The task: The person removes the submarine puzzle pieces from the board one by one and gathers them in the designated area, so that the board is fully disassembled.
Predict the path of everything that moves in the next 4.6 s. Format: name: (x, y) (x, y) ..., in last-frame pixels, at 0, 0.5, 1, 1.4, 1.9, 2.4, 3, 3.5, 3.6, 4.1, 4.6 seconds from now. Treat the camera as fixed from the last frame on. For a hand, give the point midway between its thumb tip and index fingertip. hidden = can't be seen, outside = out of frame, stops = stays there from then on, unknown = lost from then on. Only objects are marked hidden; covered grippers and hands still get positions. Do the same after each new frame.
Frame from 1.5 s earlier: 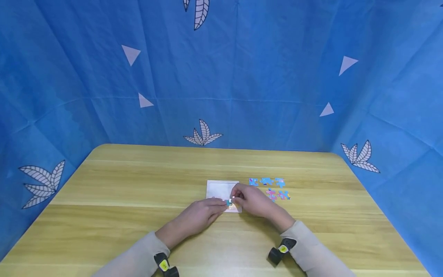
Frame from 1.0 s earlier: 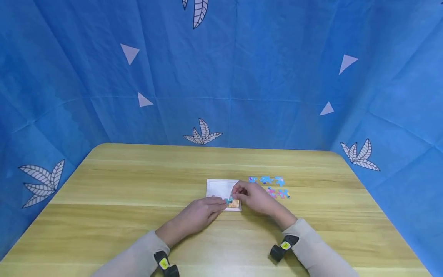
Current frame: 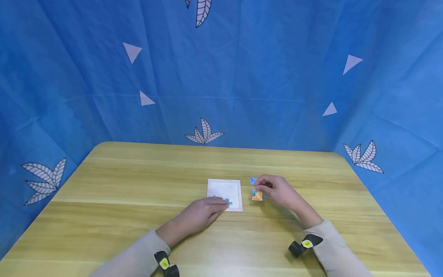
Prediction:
orange corner puzzle piece: (257, 195) (272, 200) (281, 203) (285, 204) (290, 207) (291, 209) stops
right hand: (256, 187) (272, 192) (279, 195) (283, 196) (287, 199) (288, 200) (287, 200) (281, 200) (279, 200) (264, 198) (246, 196)

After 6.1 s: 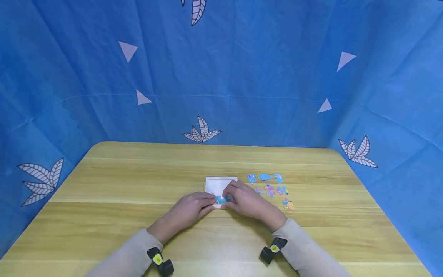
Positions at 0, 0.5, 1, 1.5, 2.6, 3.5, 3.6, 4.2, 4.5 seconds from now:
blue edge puzzle piece: (221, 201) (221, 200) (222, 201) (221, 201) (221, 201) (230, 197) (233, 196) (249, 197) (258, 197)
right hand: (224, 201) (225, 198) (225, 198) (225, 198) (225, 199) (234, 192) (237, 191) (252, 193) (260, 193)

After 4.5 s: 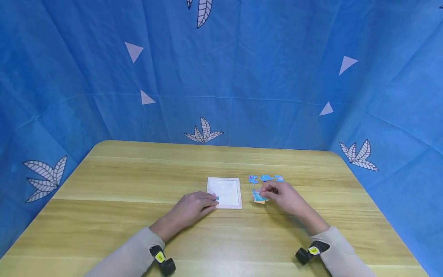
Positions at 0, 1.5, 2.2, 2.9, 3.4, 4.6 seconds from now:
blue edge puzzle piece: (259, 198) (276, 206) stops
right hand: (261, 194) (275, 200) (256, 198) (224, 195) (215, 194) (216, 192)

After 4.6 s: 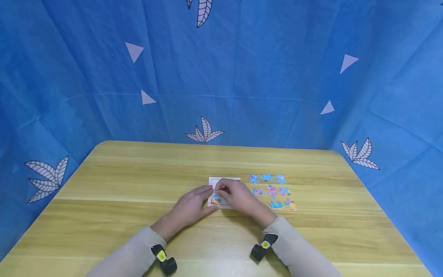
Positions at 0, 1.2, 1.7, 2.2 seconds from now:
blue and orange corner puzzle piece: (216, 200) (252, 202) (261, 204) (260, 205)
right hand: (217, 191) (253, 194) (261, 196) (259, 197)

